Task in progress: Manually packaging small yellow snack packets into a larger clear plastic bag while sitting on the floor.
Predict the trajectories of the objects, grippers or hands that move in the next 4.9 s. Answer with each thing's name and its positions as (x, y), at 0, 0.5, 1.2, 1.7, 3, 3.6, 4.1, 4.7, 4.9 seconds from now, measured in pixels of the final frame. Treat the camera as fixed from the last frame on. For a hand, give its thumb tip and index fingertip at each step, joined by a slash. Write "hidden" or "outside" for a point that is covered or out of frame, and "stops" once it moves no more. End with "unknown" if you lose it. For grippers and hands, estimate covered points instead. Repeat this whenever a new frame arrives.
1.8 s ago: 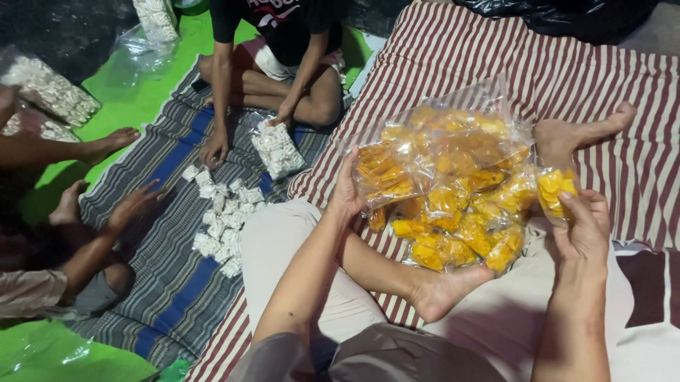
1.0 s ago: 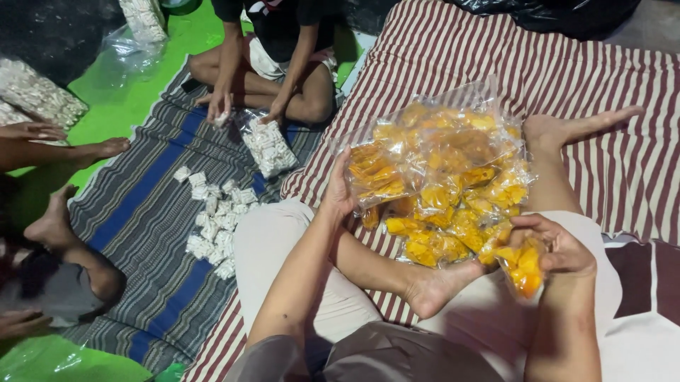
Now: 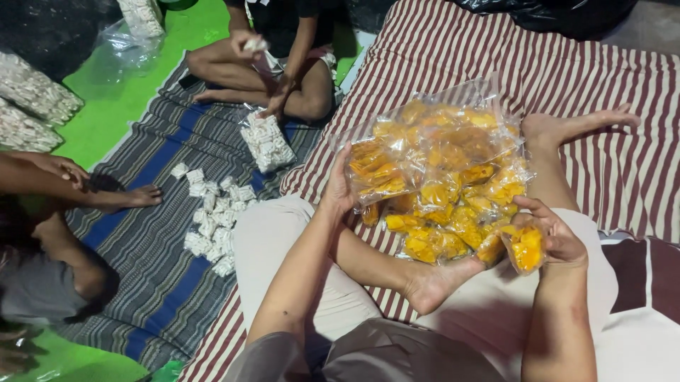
large clear zip bag of yellow packets: (419, 151) (420, 147) (445, 186) (461, 218) (489, 233) (458, 171) (450, 160) (423, 131) (422, 132)
small yellow snack packet: (524, 247) (524, 238) (528, 180) hidden hidden hidden hidden hidden hidden
left hand: (347, 147)/(370, 146) (348, 145)/(371, 145) (379, 160)/(388, 158) (399, 181)/(413, 178) (417, 193)/(435, 185) (374, 164)/(401, 158) (363, 165)/(392, 151) (334, 154)/(364, 145) (335, 154)/(365, 145)
right hand: (548, 245)/(517, 199) (547, 240)/(522, 196) (544, 199)/(553, 173) (505, 220)/(496, 193) (468, 228)/(452, 195) (576, 209)/(571, 169) (582, 197)/(592, 166) (430, 252)/(455, 210) (438, 240)/(457, 205)

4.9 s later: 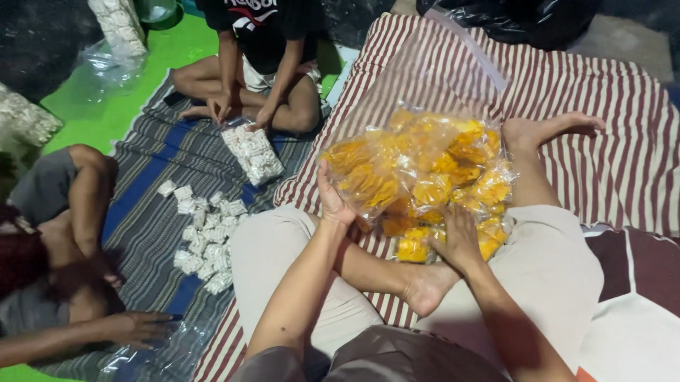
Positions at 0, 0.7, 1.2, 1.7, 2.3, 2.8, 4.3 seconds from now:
large clear zip bag of yellow packets: (406, 136) (402, 138) (400, 136) (403, 135) (403, 139) (403, 140) (412, 150)
small yellow snack packet: hidden hidden hidden (453, 193) (483, 185) (490, 187) (519, 180)
left hand: (322, 160)/(350, 151) (323, 160)/(351, 154) (322, 156)/(350, 152) (325, 157)/(350, 153) (327, 160)/(350, 151) (329, 160)/(352, 153) (338, 158)/(356, 153)
right hand: (425, 241)/(441, 206) (437, 222)/(472, 191) (425, 230)/(430, 193) (465, 198)/(465, 196) (532, 182)/(492, 170) (496, 188)/(493, 180) (536, 180)/(526, 174)

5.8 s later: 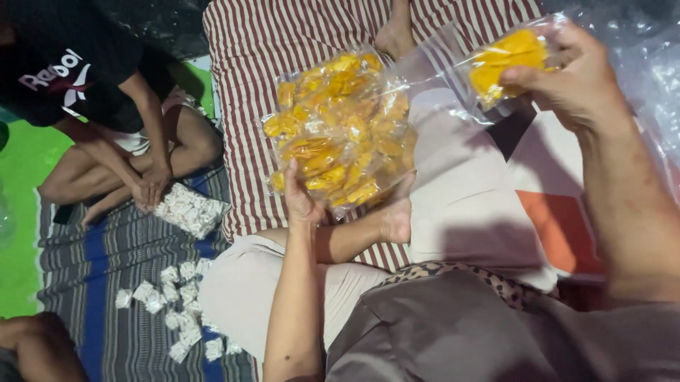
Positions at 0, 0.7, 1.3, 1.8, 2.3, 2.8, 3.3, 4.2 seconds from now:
large clear zip bag of yellow packets: (377, 143) (409, 166) (410, 171) (408, 178) (394, 166) (388, 170) (392, 175) (391, 186)
small yellow snack packet: (507, 67) (417, 116) hidden hidden hidden hidden hidden hidden
left hand: (294, 164)/(302, 150) (326, 170)/(375, 145) (343, 175)/(343, 179) (354, 190)/(346, 171) (337, 161)/(345, 153) (339, 171)/(337, 161) (345, 171)/(341, 156) (363, 188)/(352, 173)
right hand: (514, 79)/(527, 37) (433, 132)/(425, 109) (428, 155)/(405, 140) (427, 150)/(390, 146) (411, 163)/(395, 154) (382, 162)/(368, 151) (391, 166)/(383, 157) (382, 187)/(364, 180)

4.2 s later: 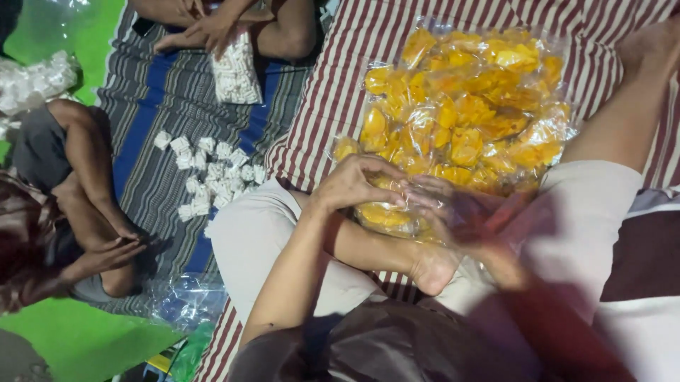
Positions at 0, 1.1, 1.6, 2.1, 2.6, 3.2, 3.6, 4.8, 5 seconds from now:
large clear zip bag of yellow packets: (430, 218) (426, 211) (420, 216) (424, 210) (427, 214) (425, 208) (438, 189) (447, 260) (426, 226)
left hand: (399, 204)/(399, 176) (396, 207)/(398, 169) (398, 204)/(402, 173) (393, 198)/(396, 171) (396, 194)/(397, 177) (391, 186)/(390, 173) (389, 180)/(387, 162) (302, 146)/(356, 126) (295, 155)/(366, 138)
right hand: (421, 211)/(408, 192) (454, 194)/(432, 192) (500, 210)/(410, 199) (487, 204)/(425, 197) (422, 216)/(408, 205) (454, 230)/(438, 220) (472, 219)/(451, 202) (487, 249)/(433, 180) (494, 216)/(448, 150)

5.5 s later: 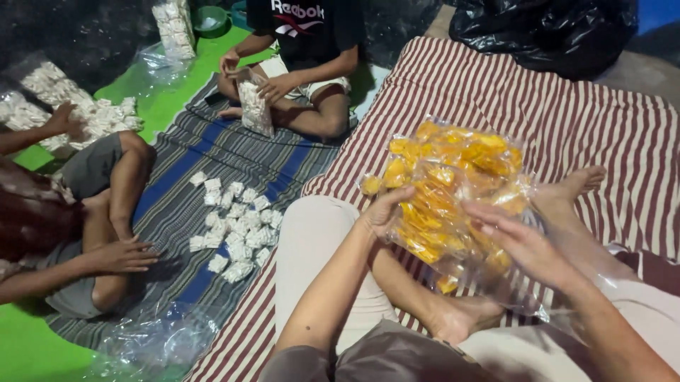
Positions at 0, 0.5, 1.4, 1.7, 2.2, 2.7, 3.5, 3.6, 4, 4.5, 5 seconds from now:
large clear zip bag of yellow packets: (467, 236) (483, 218) (474, 222) (476, 234) (440, 153) (320, 97) (325, 99) (325, 103) (329, 108) (388, 138) (459, 200)
small yellow snack packet: (371, 185) (371, 185) (371, 185) (371, 185) (371, 185) (371, 185) (369, 165) (369, 166) (379, 165) stops
left hand: (411, 193)/(420, 190) (443, 176)/(451, 169) (448, 188)/(449, 192) (446, 195)/(442, 189) (389, 148)/(403, 145) (305, 131)/(318, 120) (285, 124)/(301, 113) (286, 123)/(303, 114) (289, 133)/(307, 124) (344, 144)/(348, 135) (412, 185)/(404, 159)
right hand: (488, 230)/(467, 208) (479, 237)/(471, 217) (504, 233)/(481, 229) (498, 240)/(476, 234) (597, 184)/(591, 170) (423, 257)/(410, 243) (353, 202)/(349, 193) (357, 202)/(356, 196) (395, 194)/(398, 185) (493, 166)/(496, 154) (508, 218)/(488, 202)

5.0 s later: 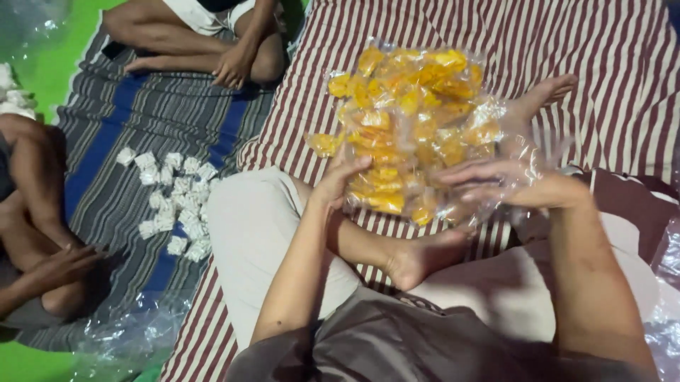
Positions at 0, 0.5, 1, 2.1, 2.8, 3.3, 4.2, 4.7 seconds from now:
large clear zip bag of yellow packets: (420, 175) (422, 192) (420, 162) (402, 174) (412, 182) (321, 113) (283, 99) (327, 102)
small yellow snack packet: (324, 143) (324, 143) (324, 143) (324, 143) (324, 143) (339, 156) (360, 174) (341, 172)
left hand: (367, 163)/(356, 126) (377, 168)/(360, 150) (327, 136)/(376, 130) (346, 142)/(360, 138) (367, 169)/(374, 168) (248, 134)/(257, 108) (210, 130)/(226, 119) (263, 127)/(275, 118)
right hand: (473, 194)/(451, 177) (573, 79)/(573, 93) (423, 191)/(437, 139) (409, 199)/(398, 167) (394, 204)/(377, 193) (456, 168)/(448, 153) (367, 191)/(361, 187) (434, 163)/(447, 141)

